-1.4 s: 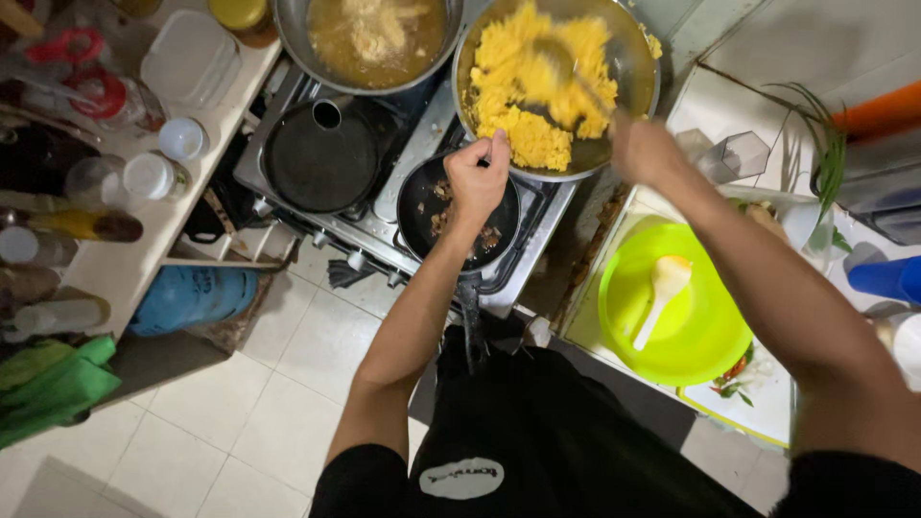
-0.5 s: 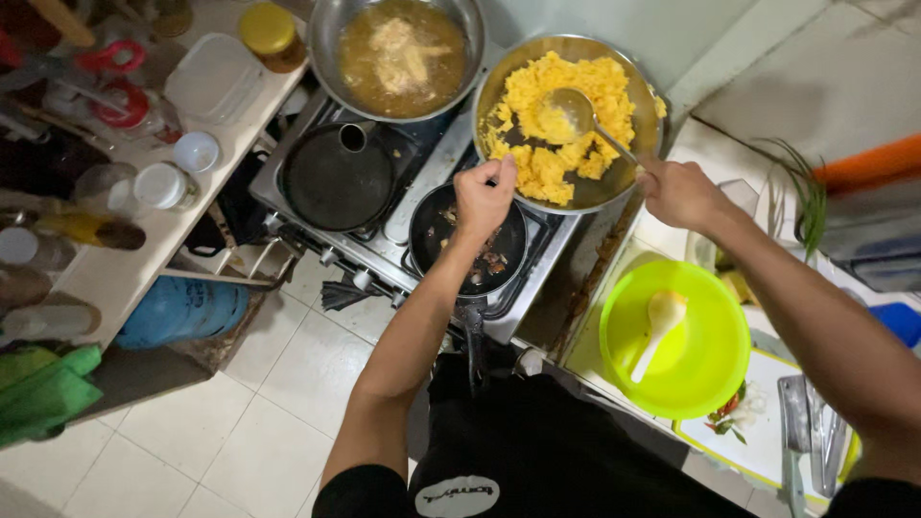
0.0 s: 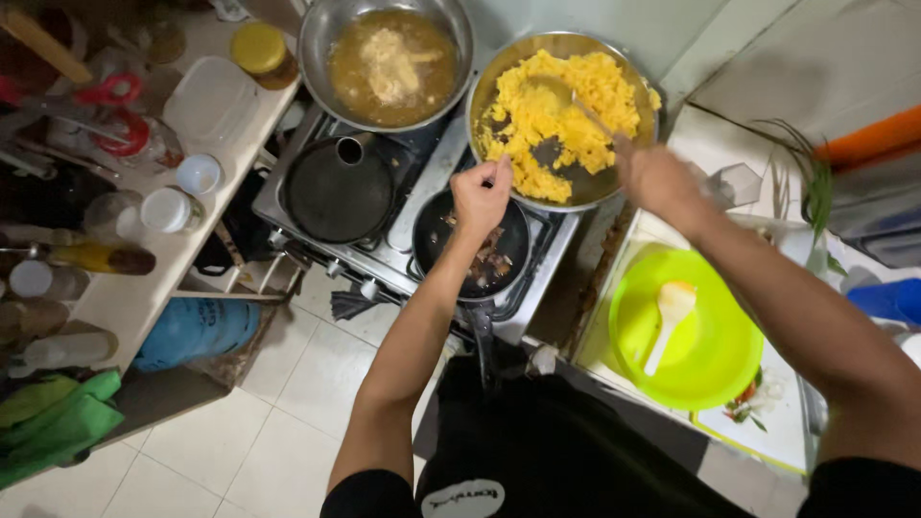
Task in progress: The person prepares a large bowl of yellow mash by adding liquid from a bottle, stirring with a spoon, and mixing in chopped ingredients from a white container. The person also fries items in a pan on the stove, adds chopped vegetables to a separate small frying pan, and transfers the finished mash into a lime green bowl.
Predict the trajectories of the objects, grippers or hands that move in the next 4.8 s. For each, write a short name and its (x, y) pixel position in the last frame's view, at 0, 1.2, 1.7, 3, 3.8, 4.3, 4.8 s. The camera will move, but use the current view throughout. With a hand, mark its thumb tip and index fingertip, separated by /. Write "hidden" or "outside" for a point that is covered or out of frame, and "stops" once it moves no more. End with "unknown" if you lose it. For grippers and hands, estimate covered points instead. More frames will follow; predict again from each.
steel wok with tubular handle: (563, 121) (576, 134) stops
metal ladle with pale green handle: (584, 112) (651, 95) (594, 148) (603, 150) (603, 150) (591, 132) (605, 131)
left hand: (505, 165)/(500, 185) (509, 162)/(505, 186) (511, 161)/(507, 183) (514, 164)/(510, 180) (514, 172)/(511, 192) (519, 170)/(514, 191) (527, 166)/(523, 194)
right hand: (626, 176)/(631, 165) (666, 143)/(673, 134) (642, 202)/(632, 174) (541, 172)/(537, 164) (664, 252)/(657, 259) (626, 185)/(630, 164) (652, 159)/(672, 193)

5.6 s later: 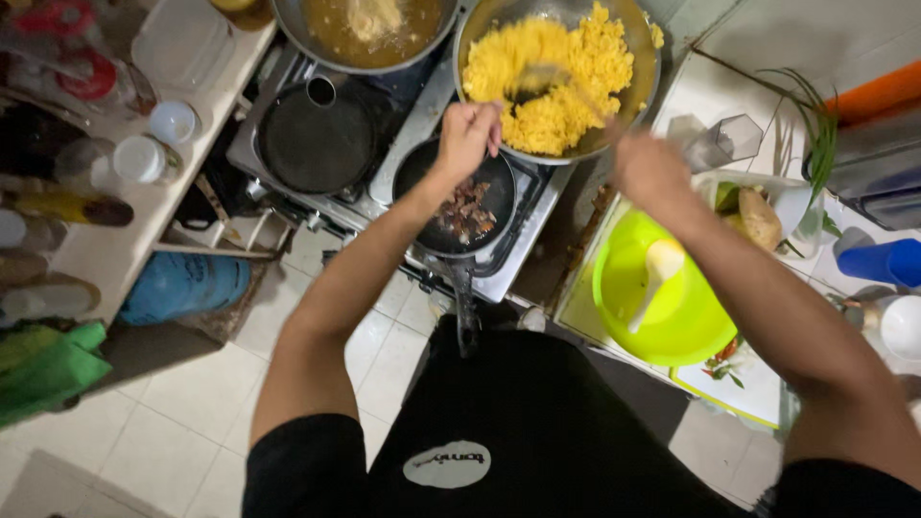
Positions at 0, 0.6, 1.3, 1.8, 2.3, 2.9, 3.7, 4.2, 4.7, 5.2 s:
steel wok with tubular handle: (558, 72) (549, 57) (548, 55) (547, 60) (551, 53) (550, 57) (546, 79) (540, 85) stops
metal ladle with pale green handle: (578, 95) (587, 86) (607, 38) (599, 32) (620, 76) (586, 65) (610, 150) stops
lime green plastic bowl: (666, 288) (666, 288) (666, 288) (666, 288) (666, 288) (666, 288) (666, 288) (666, 288) (665, 277) (636, 269)
white plastic rice paddle: (658, 276) (658, 276) (658, 276) (658, 276) (658, 276) (658, 276) (672, 264) (711, 270) (720, 277) (646, 295)
left hand: (493, 101)/(495, 136) (489, 109)/(495, 138) (489, 105)/(498, 136) (491, 106)/(497, 138) (489, 107)/(498, 137) (489, 110)/(498, 141) (507, 139)/(491, 131) (592, 258)/(598, 236) (600, 272)/(603, 249) (542, 312)/(516, 256)
right hand: (626, 155)/(619, 114) (639, 163)/(628, 127) (653, 116)/(635, 78) (604, 99)/(613, 96) (651, 148)/(655, 143) (606, 143)/(613, 120) (649, 279)/(674, 283) (699, 307)/(701, 289) (707, 301)/(703, 287) (671, 286)/(655, 274)

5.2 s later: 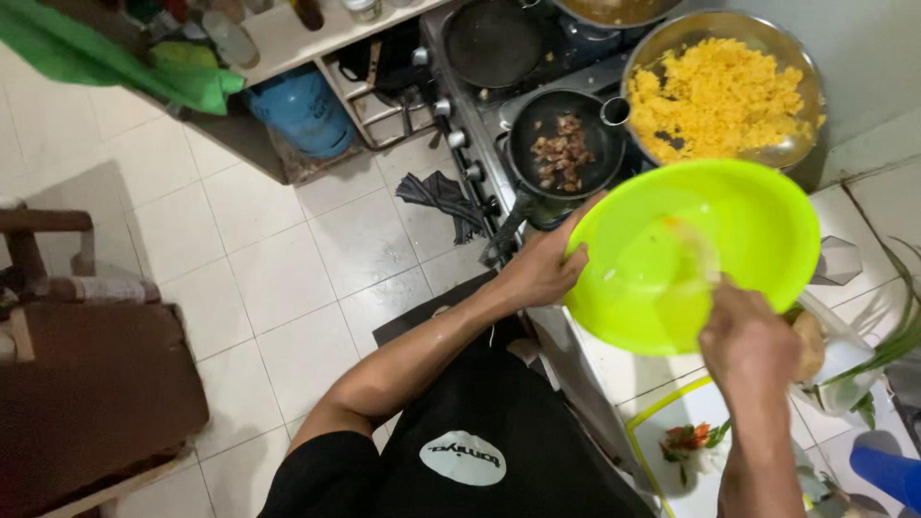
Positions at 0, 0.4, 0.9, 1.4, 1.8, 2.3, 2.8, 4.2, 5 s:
lime green plastic bowl: (691, 256) (647, 182) (657, 255) (739, 355) (781, 367) (714, 318) (730, 340) (711, 389) (703, 380)
white plastic rice paddle: (696, 250) (601, 226) (806, 377) (802, 465) (794, 474) stops
left hand: (586, 247)/(599, 189) (534, 171)/(553, 108) (567, 233)/(585, 210) (650, 332)/(666, 294) (677, 359)/(691, 304) (617, 355)/(606, 304) (632, 352)/(630, 301) (658, 363)/(665, 336) (661, 118)/(642, 101)
right hand: (699, 316)/(693, 298) (623, 269)/(625, 270) (766, 417)/(780, 412) (767, 462)/(788, 461) (678, 353)/(697, 361) (677, 369)/(686, 360) (723, 329)/(723, 322) outside (713, 202)/(706, 203)

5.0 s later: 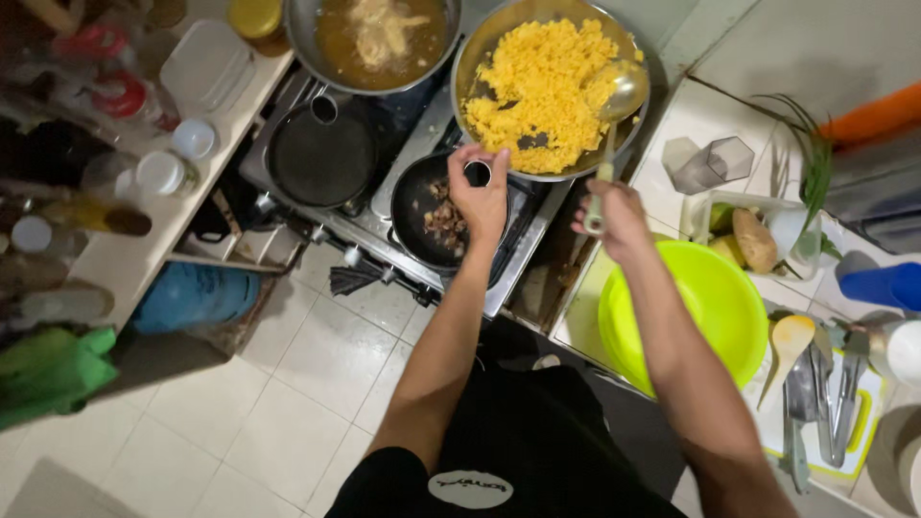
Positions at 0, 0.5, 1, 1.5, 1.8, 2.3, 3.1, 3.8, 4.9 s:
steel wok with tubular handle: (550, 89) (569, 64) (762, 118) (869, 305) (901, 341) (862, 331) (848, 370) (848, 332) (815, 277)
metal ladle with pale green handle: (610, 144) (644, 130) (797, 152) (839, 289) outside (802, 388) (880, 352) (883, 345) (817, 377)
left hand: (504, 152)/(479, 148) (486, 100)/(460, 99) (542, 55)/(524, 41) (808, 126)/(826, 122) (839, 188)/(855, 191) (881, 214)/(888, 218) outside outside (844, 148)/(826, 153)
right hand: (592, 182)/(589, 184) (642, 182)/(642, 186) (782, 206)/(800, 151) (874, 348)/(862, 307) (915, 374)/outside (825, 424)/(807, 383) (854, 374)/(865, 340) (877, 404)/(886, 366) (836, 433)/(814, 398)

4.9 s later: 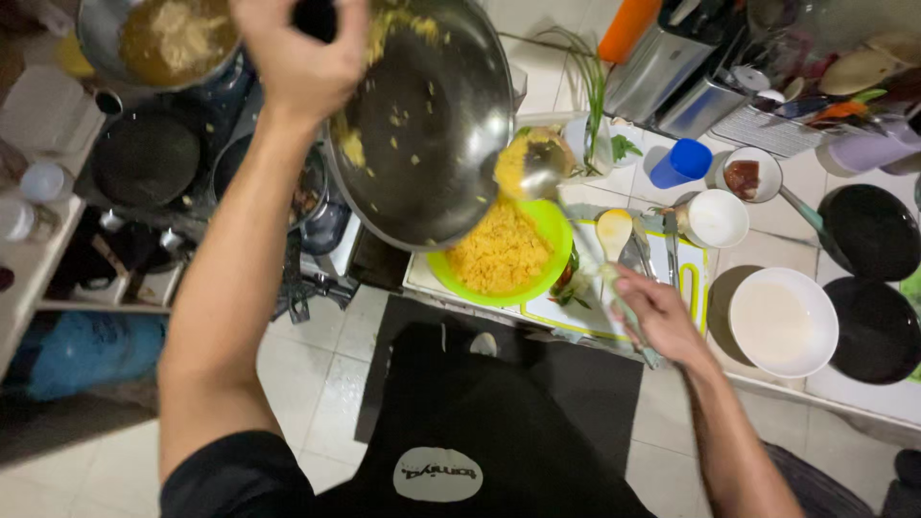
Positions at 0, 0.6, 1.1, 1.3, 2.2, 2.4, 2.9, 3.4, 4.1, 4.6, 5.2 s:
steel wok with tubular handle: (419, 118) (565, 143) outside outside outside outside outside outside hidden hidden hidden
metal ladle with pale green handle: (578, 237) (653, 250) outside outside outside outside outside outside hidden hidden hidden
small black frying pan with meat bits: (268, 184) (268, 184) (268, 184) (268, 184) (268, 184) (268, 184) (268, 184) (268, 184) (268, 184) (268, 184) (89, 109)
left hand: outside/(353, 6) outside outside outside outside outside outside (829, 361)/(816, 348) (373, 386)/(368, 379) (246, 248)/(255, 261) (151, 211)/(161, 232)
right hand: (619, 285)/(607, 264) (675, 338)/(686, 315) outside outside outside outside outside unknown

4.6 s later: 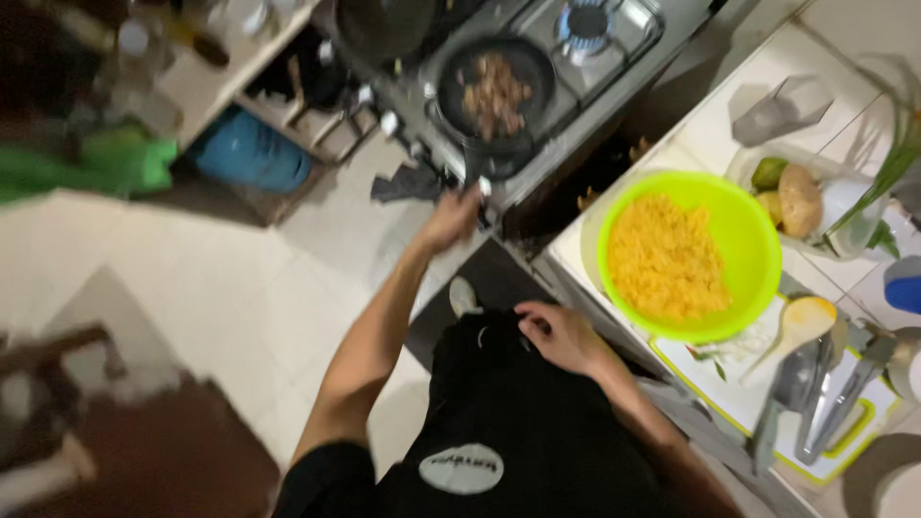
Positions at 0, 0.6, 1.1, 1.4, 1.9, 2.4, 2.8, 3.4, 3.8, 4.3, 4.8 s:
small black frying pan with meat bits: (495, 89) (495, 16) (480, 33) (559, 25) (598, 20) (584, 8) (569, 6) (581, 13) stops
bunch of chopped chilies, onion and greens: (727, 350) (727, 350) (727, 350) (727, 350) (727, 350) (727, 350) (727, 350) (727, 350) (727, 350) (727, 350) (741, 372)
left hand: (478, 192)/(473, 207) (436, 114)/(429, 138) (413, 126)/(409, 140) (490, 98)/(479, 121) (525, 90)/(517, 97) (533, 89)/(521, 85) (545, 95)/(532, 90) (529, 251)/(560, 215) (584, 228)/(605, 234) (637, 210)/(646, 188) (724, 399)/(786, 369)
right hand: (524, 327)/(519, 311) (444, 219)/(441, 227) (463, 188)/(449, 185) (455, 209)/(436, 213) (493, 286)/(484, 284) (501, 266)/(497, 263) (506, 269)/(505, 265) (566, 241)/(532, 219) (587, 294)/(606, 276) (712, 384)/(774, 359) (737, 402)/(776, 385)

